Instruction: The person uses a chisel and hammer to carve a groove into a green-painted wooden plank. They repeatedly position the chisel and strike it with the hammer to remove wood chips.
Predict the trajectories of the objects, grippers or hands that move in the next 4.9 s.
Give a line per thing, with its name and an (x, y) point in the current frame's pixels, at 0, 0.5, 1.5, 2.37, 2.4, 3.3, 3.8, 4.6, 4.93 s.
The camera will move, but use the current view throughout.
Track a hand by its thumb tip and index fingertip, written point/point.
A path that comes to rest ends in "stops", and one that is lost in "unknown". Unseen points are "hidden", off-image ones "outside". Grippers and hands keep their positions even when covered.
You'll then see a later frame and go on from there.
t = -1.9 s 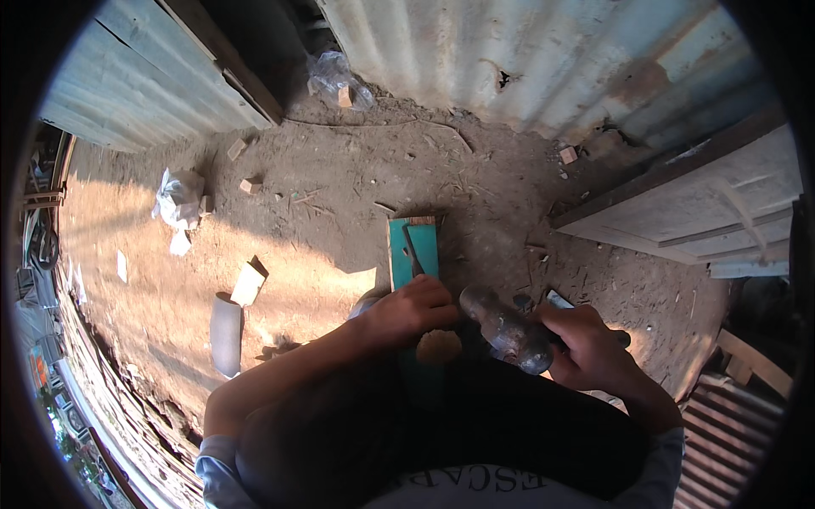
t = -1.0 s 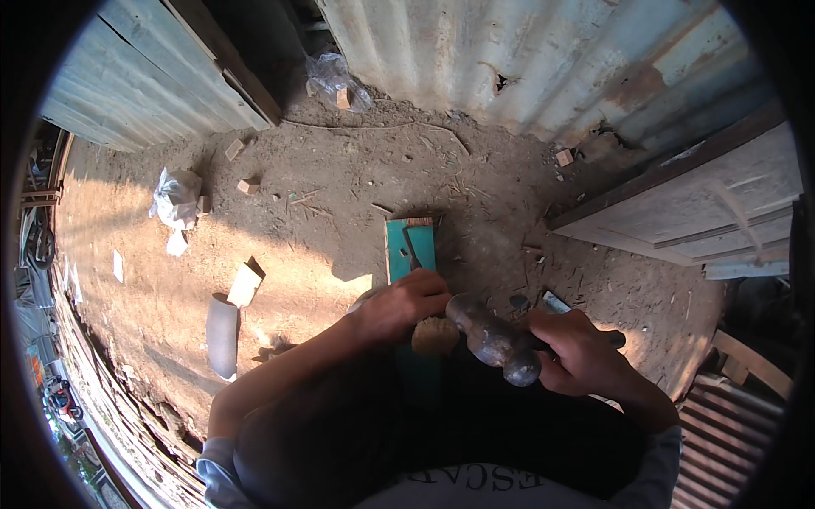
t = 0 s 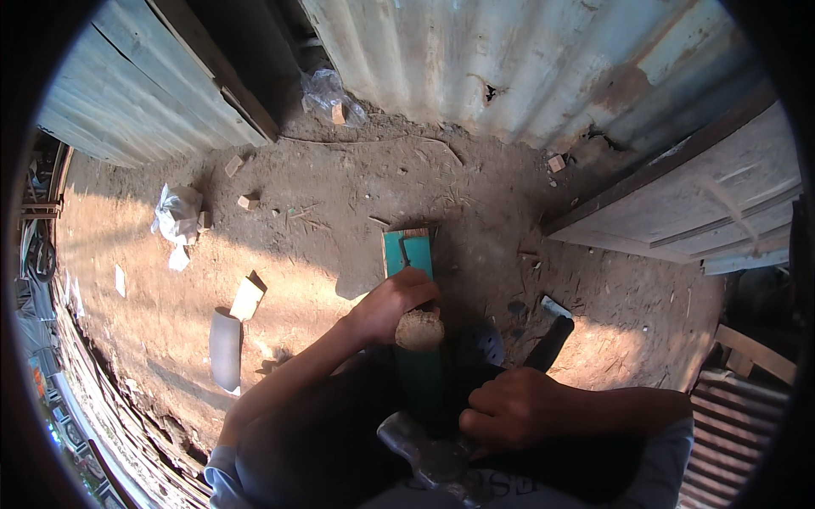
chisel with mushroomed wooden handle: (411, 282) (412, 289) (409, 285) (412, 307) (413, 308) (423, 301) (424, 288) stops
ball-peen hammer with black handle: (490, 414) (492, 399) (498, 397) (496, 386) (496, 385) (501, 379) (516, 394) (514, 383) (508, 404)
left hand: (433, 319)/(431, 305) (429, 330)/(431, 311) (425, 326)/(430, 303) (426, 345)/(432, 336) (426, 346)/(432, 337) (439, 344)/(446, 332) (442, 329)/(443, 316) (440, 329)/(440, 319) (441, 334)/(441, 323)
right hand: (459, 437)/(481, 409) (462, 424)/(485, 400) (473, 430)/(486, 405) (466, 420)/(484, 395) (466, 421)/(483, 396) (469, 414)/(488, 389) (494, 424)/(509, 392) (488, 415)/(506, 393) (480, 432)/(497, 408)

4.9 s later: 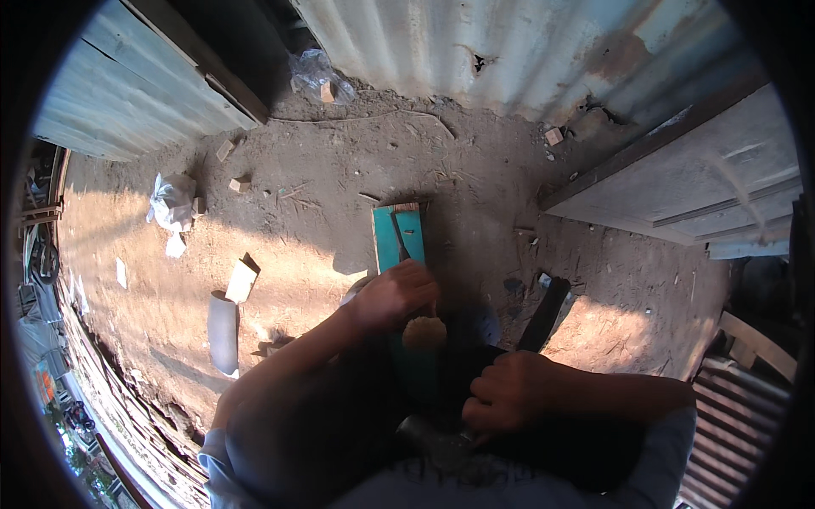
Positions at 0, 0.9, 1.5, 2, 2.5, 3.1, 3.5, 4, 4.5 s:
chisel with mushroomed wooden handle: (409, 272) (405, 275) (405, 282) (406, 283) (405, 281) (400, 278) (398, 272) (398, 295) (398, 295)
ball-peen hammer with black handle: (497, 392) (493, 363) (498, 367) (499, 366) (497, 358) (486, 379) (488, 355) (492, 326) (489, 377)
left hand: (429, 316)/(429, 305) (422, 312)/(422, 300) (426, 319)/(425, 309) (428, 321)/(428, 311) (423, 318)/(422, 306) (420, 317)/(422, 304) (415, 314)/(416, 299) (409, 334)/(411, 329) (410, 332)/(411, 327)
right hand: (467, 421)/(485, 397) (459, 392)/(477, 373) (465, 400)/(481, 373) (463, 392)/(487, 374) (463, 385)/(484, 364) (462, 418)/(474, 391) (459, 385)/(468, 360) (477, 337)/(483, 330) (457, 419)/(465, 392)

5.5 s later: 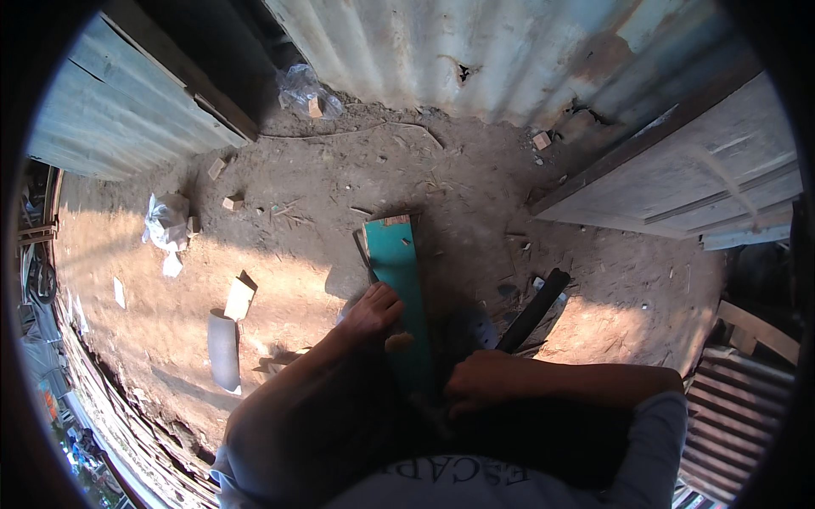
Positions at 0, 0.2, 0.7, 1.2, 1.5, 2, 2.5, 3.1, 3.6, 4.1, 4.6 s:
chisel with mushroomed wooden handle: (378, 290) (368, 275) (324, 194) (342, 206) (347, 206) (445, 208) (471, 238) (447, 246) (471, 305) (432, 292) (417, 276)
ball-peen hammer with black handle: (484, 366) (493, 350) (520, 316) (516, 313) (517, 312) (540, 297) (573, 302) (564, 309) (556, 310) stops
left hand: (397, 319)/(396, 309) (394, 307)/(391, 293) (343, 165)/(340, 180) (368, 200)/(358, 197) (379, 200)/(363, 198) (473, 218)/(472, 167) (512, 247)/(519, 209) (479, 271)/(496, 240) (498, 324)/(520, 302) (455, 339)/(479, 331) (433, 327)/(445, 319)
right hand: (457, 412)/(461, 397) (459, 391)/(469, 375) (483, 327)/(494, 309) (480, 330)/(493, 309) (480, 330)/(495, 313) (519, 295)/(530, 290) (578, 282)/(569, 300) (565, 287)/(560, 303) (555, 289)/(548, 299) (551, 292)/(546, 303) (545, 292)/(544, 310)

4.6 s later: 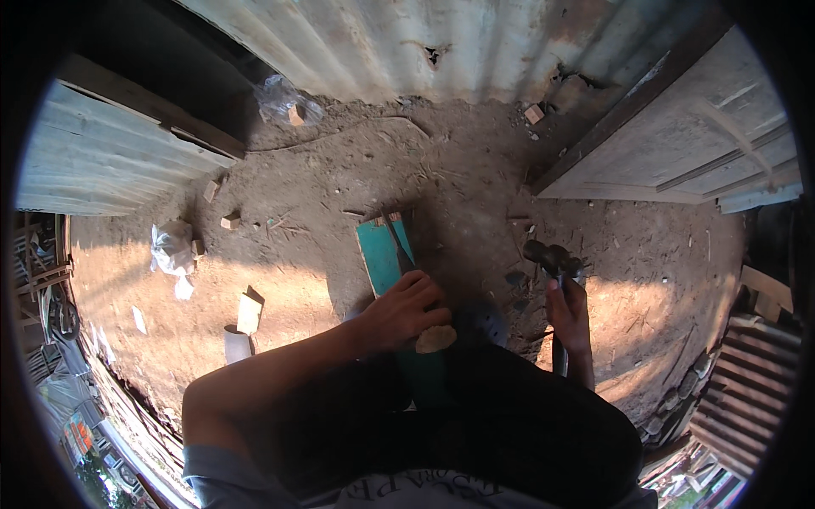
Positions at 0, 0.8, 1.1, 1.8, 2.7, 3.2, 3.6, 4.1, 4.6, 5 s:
chisel with mushroomed wooden handle: (410, 276) (398, 303) (405, 295) (435, 278) (446, 195) (445, 210) (446, 211) (450, 213) (453, 211) (453, 204)
ball-peen hammer with black handle: (559, 299) (560, 305) (559, 304) (556, 303) (587, 285) (585, 288) (582, 291) stops
left hand: (432, 328)/(443, 319) (417, 357)/(428, 353) (421, 346)/(433, 342) (468, 313)/(482, 288) (497, 199)/(491, 177) (495, 220)/(492, 192) (492, 223)/(490, 196) (498, 216)/(492, 190) (504, 211)/(495, 187) (506, 206)/(498, 185)
right hand: (551, 279)/(553, 297) (548, 282)/(549, 300) (547, 283)/(549, 300) (546, 280)/(545, 293) (589, 260)/(579, 273) (581, 270)/(577, 278) (582, 267)/(573, 278) (579, 270)/(571, 280) (574, 272)/(570, 282) (572, 273)/(568, 281)

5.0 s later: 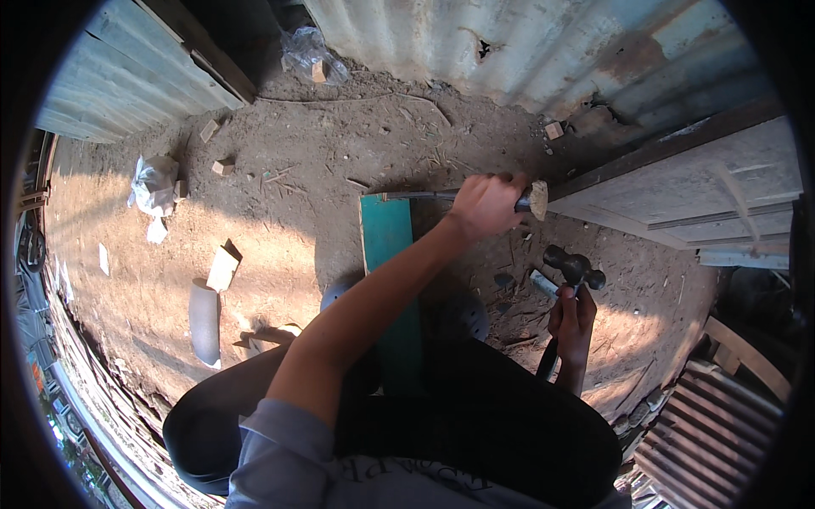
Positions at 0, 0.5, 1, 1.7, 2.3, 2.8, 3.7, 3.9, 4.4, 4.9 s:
chisel with mushroomed wooden handle: (466, 196) (468, 196) (466, 201) (461, 210) (459, 229) (461, 209) (458, 202) stops
ball-peen hammer with black handle: (565, 305) (575, 306) (568, 263) (575, 271) (585, 283) (579, 284) (599, 291) (553, 281) (591, 291) (561, 281)
left hand: (517, 210)/(514, 188) (517, 206)/(514, 184) (507, 212)/(504, 197) (500, 228)/(496, 214) (490, 258)/(489, 241) (501, 226)/(501, 209) (498, 208)/(493, 199) stops
right hand: (566, 286)/(559, 293) (585, 283)/(574, 284) (583, 229)/(568, 236) (596, 238)/(580, 245) (611, 256)/(593, 260) (607, 259)/(588, 262) (601, 256)/(584, 261) (581, 251)/(568, 259) (613, 261)/(596, 266) (596, 255)/(581, 261)

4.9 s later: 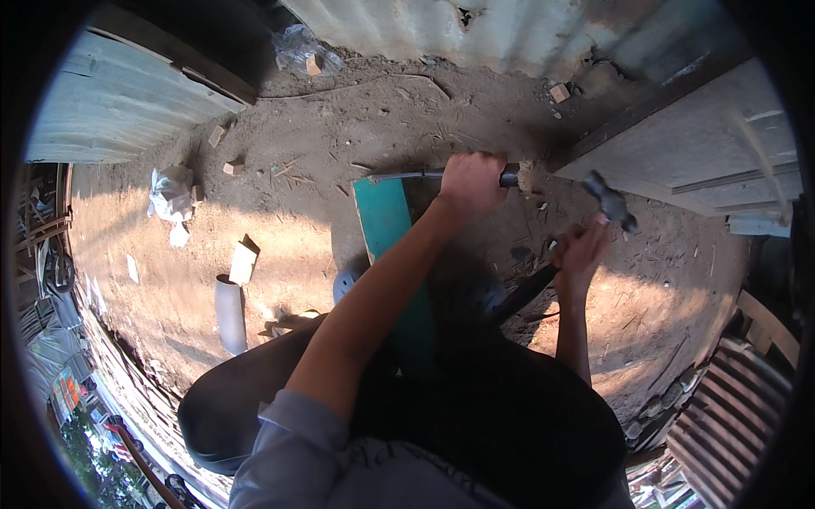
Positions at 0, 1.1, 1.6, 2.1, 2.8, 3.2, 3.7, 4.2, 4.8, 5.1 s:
chisel with mushroomed wooden handle: (455, 173) (433, 169) (435, 177) (438, 198) (434, 196) (433, 200) (427, 198) (429, 199) (423, 196) (433, 202)
ball-peen hammer with black handle: (576, 248) (572, 227) (566, 230) (578, 245) (569, 245) (569, 247) (569, 248) (587, 256) (533, 253) (545, 275)
left hand: (497, 181)/(490, 170) (476, 168)/(469, 157) (477, 182)/(468, 172) (477, 221)/(475, 203) (476, 215)/(478, 190) (473, 226)/(477, 195) (465, 230)/(467, 202) (467, 228)/(468, 200) (458, 215)/(457, 195) (465, 224)/(464, 204)
right hand: (611, 218)/(595, 225) (589, 185)/(573, 207) (579, 186)/(565, 210) (598, 207)/(581, 225) (588, 210)/(571, 227) unknown

